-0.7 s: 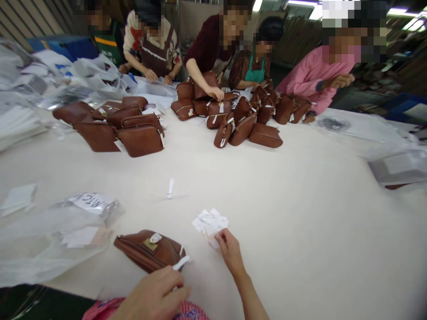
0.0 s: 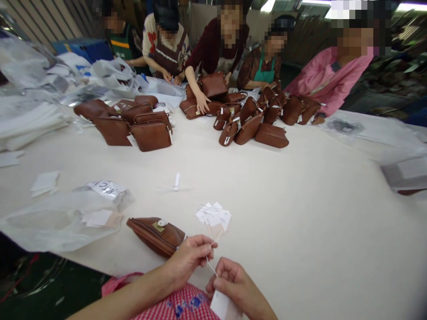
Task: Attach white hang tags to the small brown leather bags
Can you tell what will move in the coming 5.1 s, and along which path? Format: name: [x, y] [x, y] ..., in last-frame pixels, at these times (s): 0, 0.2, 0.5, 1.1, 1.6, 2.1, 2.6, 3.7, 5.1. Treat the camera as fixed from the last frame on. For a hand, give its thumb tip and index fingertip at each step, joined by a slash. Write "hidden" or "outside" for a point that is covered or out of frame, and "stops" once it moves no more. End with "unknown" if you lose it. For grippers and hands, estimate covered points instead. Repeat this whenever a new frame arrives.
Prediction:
white hang tag with string: [222, 304] [234, 311] [218, 302] [215, 311] [220, 308] [204, 288] [195, 280] [197, 278] [193, 288]
left hand: [213, 249]/[214, 247] [199, 279]/[197, 284] [186, 286]/[184, 283] [199, 272]/[198, 281] [192, 255]/[203, 253] [184, 253]/[190, 250] [183, 254]/[185, 252] [176, 255]/[184, 254] [183, 242]/[183, 254]
right hand: [214, 281]/[220, 280] [224, 297]/[228, 293] [208, 277]/[203, 278] [196, 278]/[193, 284] [204, 268]/[203, 276] [194, 255]/[192, 261] [186, 254]/[182, 258] [188, 254]/[187, 256] [180, 257]/[179, 259]

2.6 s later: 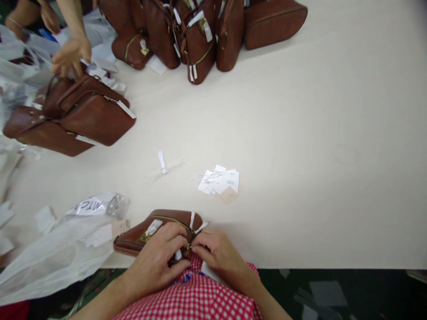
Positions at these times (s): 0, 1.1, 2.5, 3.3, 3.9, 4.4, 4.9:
small brown leather bag: [159, 234] [158, 235] [155, 237] [156, 238] [153, 237] [149, 236] [148, 236]
white hang tag with string: [212, 274] [212, 275] [211, 285] [204, 281] [200, 287] [194, 284] [189, 281]
left hand: [187, 258]/[187, 256] [179, 261]/[185, 261] [180, 246]/[186, 259] [173, 248]/[179, 259] [176, 250]/[177, 259] [170, 245]/[175, 252] [167, 252]/[172, 256]
right hand: [194, 248]/[191, 255] [195, 251]/[194, 254] [185, 260]/[190, 254] [180, 264]/[185, 256] [177, 266]/[179, 257] [177, 265]/[176, 261] [178, 260]/[175, 256]

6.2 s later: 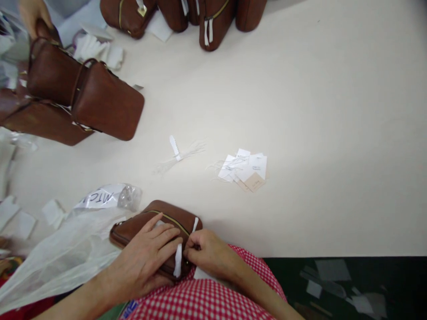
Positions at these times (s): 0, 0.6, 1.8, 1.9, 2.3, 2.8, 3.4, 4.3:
small brown leather bag: [157, 236] [155, 236] [149, 253] stops
white hang tag with string: [206, 275] [220, 267] [223, 238] [225, 240] [210, 221] [198, 240] [203, 246] [203, 248]
left hand: [171, 270]/[187, 247] [174, 274]/[189, 244] [207, 236]/[211, 243] [207, 234]/[209, 242] [202, 230]/[207, 236] [195, 231]/[201, 238] [198, 239]/[204, 244] [199, 235]/[198, 234]
right hand: [190, 255]/[186, 262] [196, 235]/[197, 238] [209, 247]/[210, 231] [204, 250]/[207, 234] [203, 236]/[207, 225] [198, 250]/[189, 233] [207, 234]/[212, 224] [206, 236]/[212, 228]

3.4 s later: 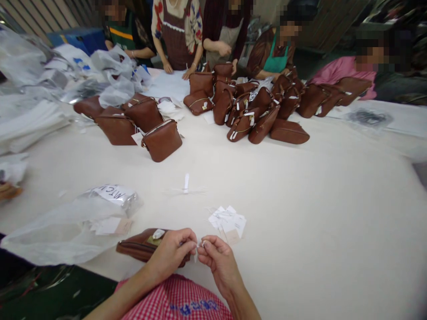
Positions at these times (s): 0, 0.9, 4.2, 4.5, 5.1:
small brown leather bag: hidden hidden hidden [242, 141] [219, 179]

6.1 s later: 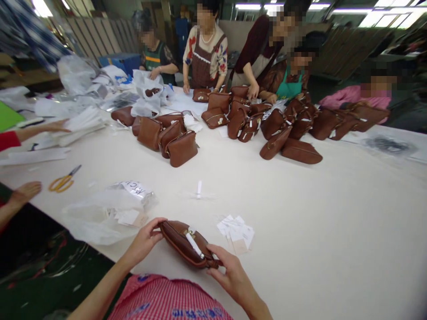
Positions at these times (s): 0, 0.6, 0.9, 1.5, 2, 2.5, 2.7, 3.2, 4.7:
white hang tag with string: hidden hidden hidden hidden hidden hidden hidden [238, 234] [272, 311]
left hand: [165, 233]/[168, 221] [161, 236]/[163, 224] [162, 240]/[163, 224] [156, 236]/[157, 229] [159, 244]/[166, 230] [189, 251]/[201, 237] [194, 233]/[202, 225] [200, 235]/[210, 229] [215, 265]/[211, 274]
right hand: [210, 273]/[205, 247] [209, 274]/[205, 250] [195, 257]/[193, 247] [192, 252]/[191, 253] [213, 274]/[210, 249] [236, 242]/[229, 239] [239, 235]/[235, 232] [238, 242]/[239, 230] [263, 288]/[263, 292]

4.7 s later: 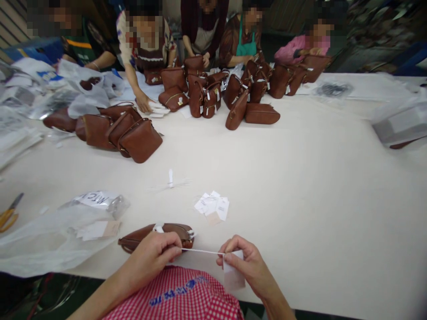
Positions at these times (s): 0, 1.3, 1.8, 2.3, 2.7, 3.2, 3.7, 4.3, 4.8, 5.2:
small brown leather bag: [157, 238] [157, 238] [157, 238] [165, 235] [164, 237] [163, 238] [161, 239] [161, 248] [159, 251] [163, 249]
white hang tag with string: [234, 270] [212, 298] [210, 290] [212, 262] [205, 258] [203, 255] [202, 254] [202, 255] [201, 260] [201, 259]
left hand: [180, 250]/[177, 260] [187, 307]/[192, 306] [190, 300]/[189, 300] [195, 230]/[191, 242] [196, 228]/[190, 240] [194, 228]/[190, 238] [190, 230]/[191, 239] [187, 241]/[186, 243] [188, 245]/[184, 247] [185, 243]/[185, 253]
right hand: [224, 254]/[227, 256] [191, 306]/[186, 311] [190, 299]/[187, 307] [202, 241]/[200, 250] [195, 240]/[193, 246] [194, 241]/[189, 243] [195, 240]/[190, 242] [193, 241]/[191, 244] [192, 248]/[190, 248] [193, 248]/[191, 249]

